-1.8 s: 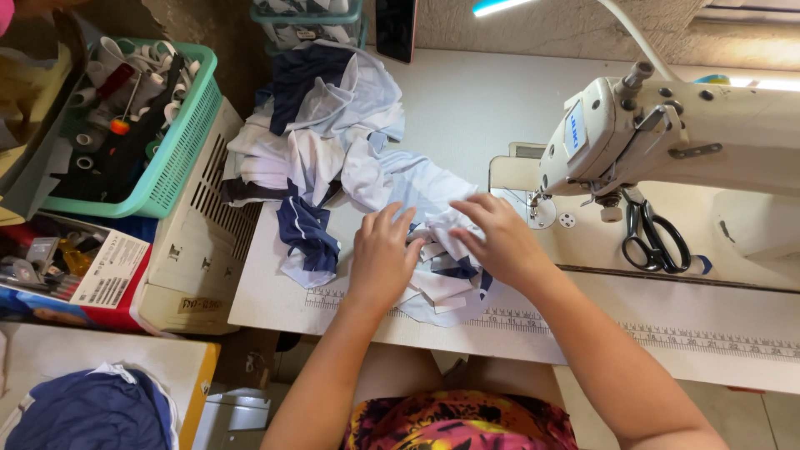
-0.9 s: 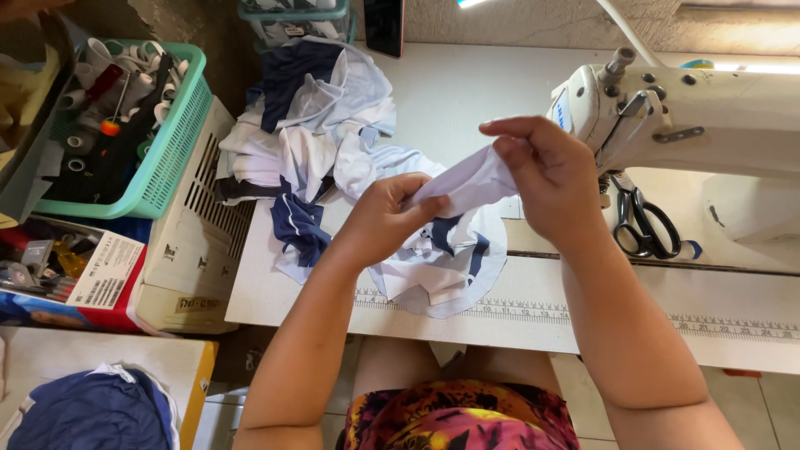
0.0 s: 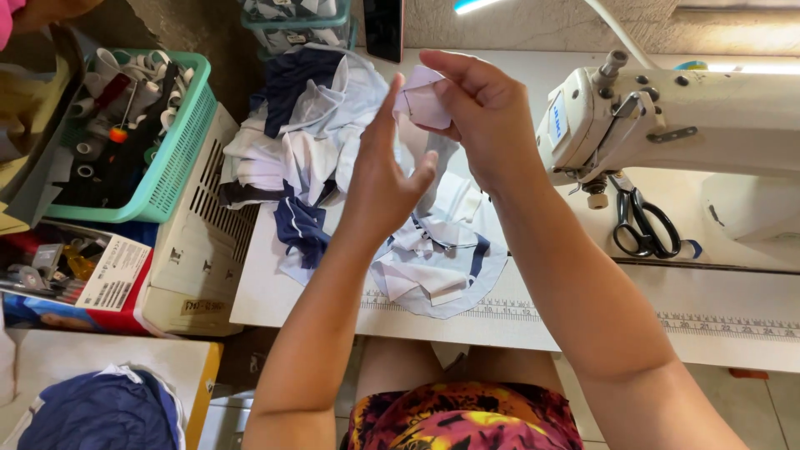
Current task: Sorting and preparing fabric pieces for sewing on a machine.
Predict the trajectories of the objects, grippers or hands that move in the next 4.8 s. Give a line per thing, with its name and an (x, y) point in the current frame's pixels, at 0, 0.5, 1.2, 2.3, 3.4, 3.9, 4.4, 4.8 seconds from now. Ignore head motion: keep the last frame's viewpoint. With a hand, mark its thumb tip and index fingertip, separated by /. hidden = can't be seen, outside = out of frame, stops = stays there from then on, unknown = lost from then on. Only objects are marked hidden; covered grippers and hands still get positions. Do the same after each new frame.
white and navy fabric scrap: (429, 125) (452, 192) (455, 215) (452, 212) (464, 214) (459, 217) (452, 221) (450, 213)
left hand: (428, 151)/(398, 98) (418, 169)/(436, 137) (414, 220)/(432, 179) (424, 184)/(432, 170) (460, 184)/(456, 183) (448, 180)/(449, 183) (444, 192)/(440, 177) (437, 183)/(442, 176)
right hand: (442, 85)/(427, 56) (496, 217)/(488, 190) (490, 254)/(489, 234) (495, 240)/(489, 223) (496, 227)/(495, 223) (488, 240)/(484, 233) (493, 232)/(495, 207) (493, 224)/(483, 209)

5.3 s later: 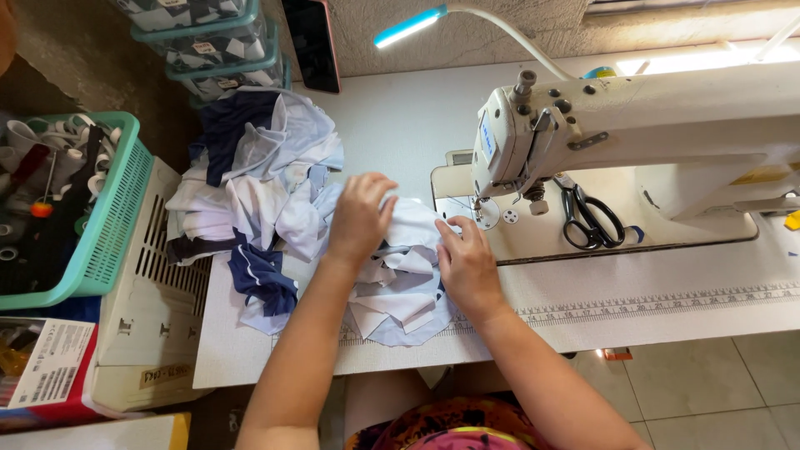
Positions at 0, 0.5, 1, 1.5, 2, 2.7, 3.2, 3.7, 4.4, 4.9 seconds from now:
striped white trim strip: hidden hidden outside outside (743, 264) (581, 290) (601, 287) (480, 309) (393, 350) (374, 318)
left hand: (396, 200)/(397, 189) (422, 251)/(424, 217) (425, 273)/(430, 227) (419, 277)/(425, 226) (519, 316)/(526, 275) (381, 299)/(392, 265) (470, 304)/(470, 298) (309, 289)/(311, 281) (361, 226)/(357, 199) (337, 311)/(346, 303)
right hand: (441, 247)/(437, 223) (443, 266)/(438, 249) (776, 253)/(757, 251) outside (594, 285)/(590, 281) (459, 290)/(447, 273) (460, 309)/(467, 273) (542, 318)/(525, 308) (408, 354)/(398, 350) (450, 332)/(430, 312)

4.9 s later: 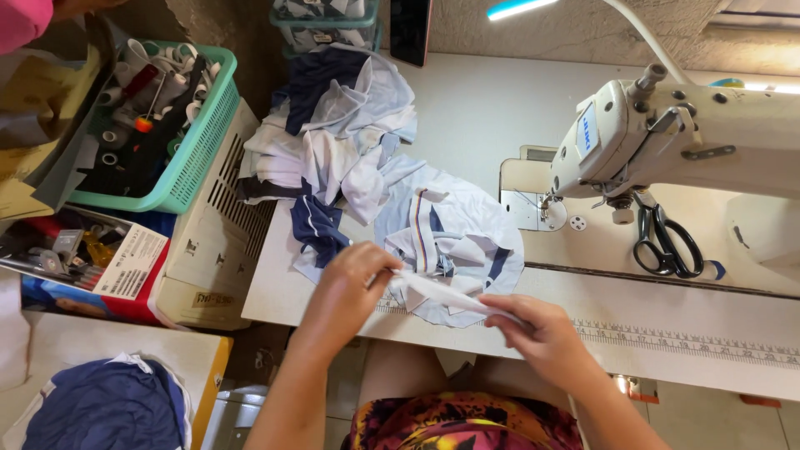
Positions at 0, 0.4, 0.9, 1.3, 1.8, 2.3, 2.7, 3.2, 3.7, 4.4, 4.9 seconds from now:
striped white trim strip: (431, 290) (450, 308) (444, 306) (447, 316) (466, 294) (455, 308) (456, 291) (441, 283) (461, 298) (454, 284) (475, 274)
left hand: (391, 277)/(401, 271) (427, 245)/(411, 246) (380, 222)/(384, 223) (403, 282)/(419, 261) (424, 301)/(430, 293) (418, 303)/(425, 298) (451, 284)/(456, 271) (539, 301)/(551, 290) (514, 235)/(521, 229) (436, 199)/(441, 193) (447, 198)/(461, 185)
right hand: (497, 324)/(480, 300) (534, 330)/(518, 312) (537, 330)/(522, 314) (545, 343)/(530, 337) (564, 296)/(558, 309) (533, 259)/(530, 272) (489, 244)/(482, 231) (530, 241)/(513, 227) (503, 269)/(505, 258) (501, 255)/(504, 244) (504, 252)/(507, 237)

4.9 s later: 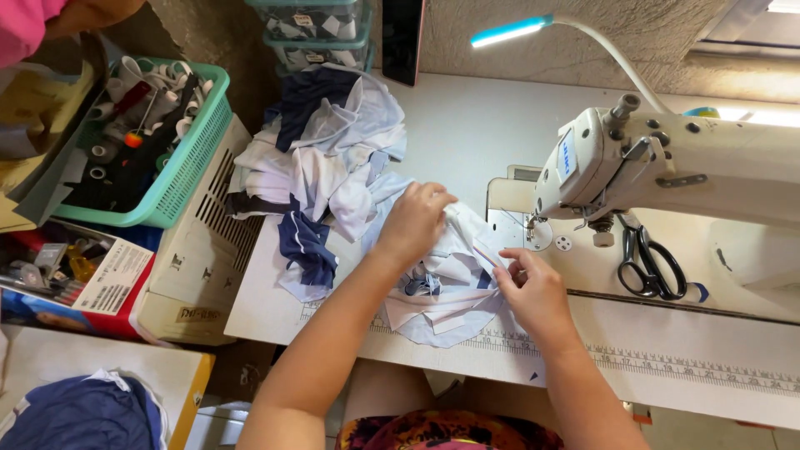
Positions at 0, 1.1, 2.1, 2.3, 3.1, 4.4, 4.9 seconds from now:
striped white trim strip: (469, 294) (448, 308) (452, 325) (451, 326) (450, 325) (459, 308) (456, 313)
left hand: (441, 215)/(455, 203) (397, 311)/(397, 309) (394, 323)/(400, 331) (386, 321)/(401, 321) (395, 311)/(396, 303) (398, 315)/(404, 306) (398, 290)/(401, 272)
right hand: (498, 271)/(501, 256) (492, 295)/(487, 269) (516, 319)/(496, 320) (523, 315)/(497, 310) (494, 301)/(496, 275) (522, 305)/(506, 306) (589, 309)/(567, 302)

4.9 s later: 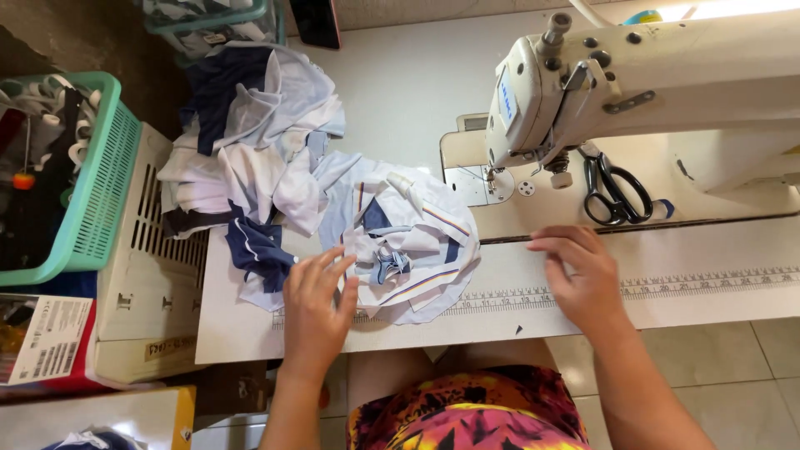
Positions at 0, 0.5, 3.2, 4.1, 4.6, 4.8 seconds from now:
wide white fabric piece: hidden hidden hidden outside (643, 273) (554, 265)
long white fabric strip: hidden hidden hidden hidden (750, 273) (632, 268)
left hand: (353, 277)/(354, 258) (384, 204)/(398, 191) unknown
right hand: (550, 252)/(526, 250) (603, 256)/(579, 260) outside outside (645, 308)/(660, 266) (647, 295)/(637, 265)

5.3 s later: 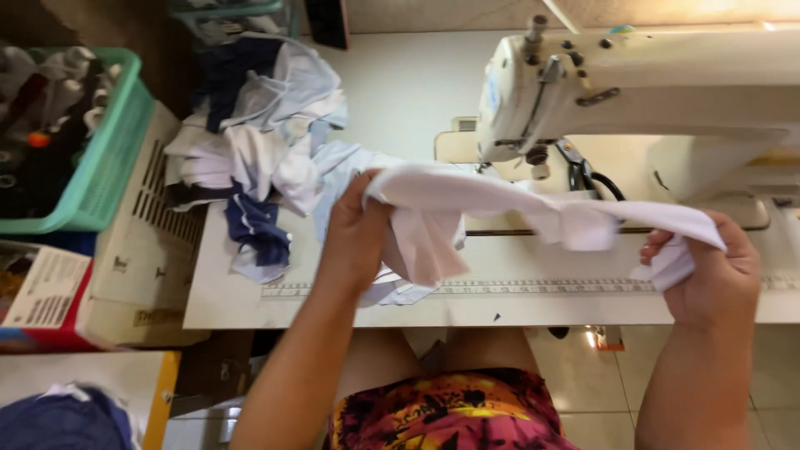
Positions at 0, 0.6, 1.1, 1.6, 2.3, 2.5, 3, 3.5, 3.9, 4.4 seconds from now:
wide white fabric piece: (425, 219) (359, 196) (352, 121) (300, 152) (340, 139) (363, 162) (413, 209) (443, 237) (407, 212) (373, 135)
long white fabric strip: (606, 222) (547, 253) (567, 253) (567, 253) (646, 259) (657, 279) stops
left hand: (390, 198)/(402, 185) (351, 155)/(364, 160) (335, 49)/(343, 72) (280, 50)/(282, 99) (320, 32)/(334, 69) (364, 62)/(350, 111) (373, 209)/(362, 207) (332, 264)/(383, 225) (367, 221)/(344, 182) (273, 94)/(225, 49)
right hand: (691, 222)/(695, 219) (673, 242)/(666, 235) (387, 176)/(408, 92) (455, 293)/(457, 258) (692, 205)/(701, 202) (644, 234)/(644, 238) (492, 137)/(477, 140) (530, 177)/(525, 148) (505, 178)/(504, 131) (473, 86)/(461, 69)

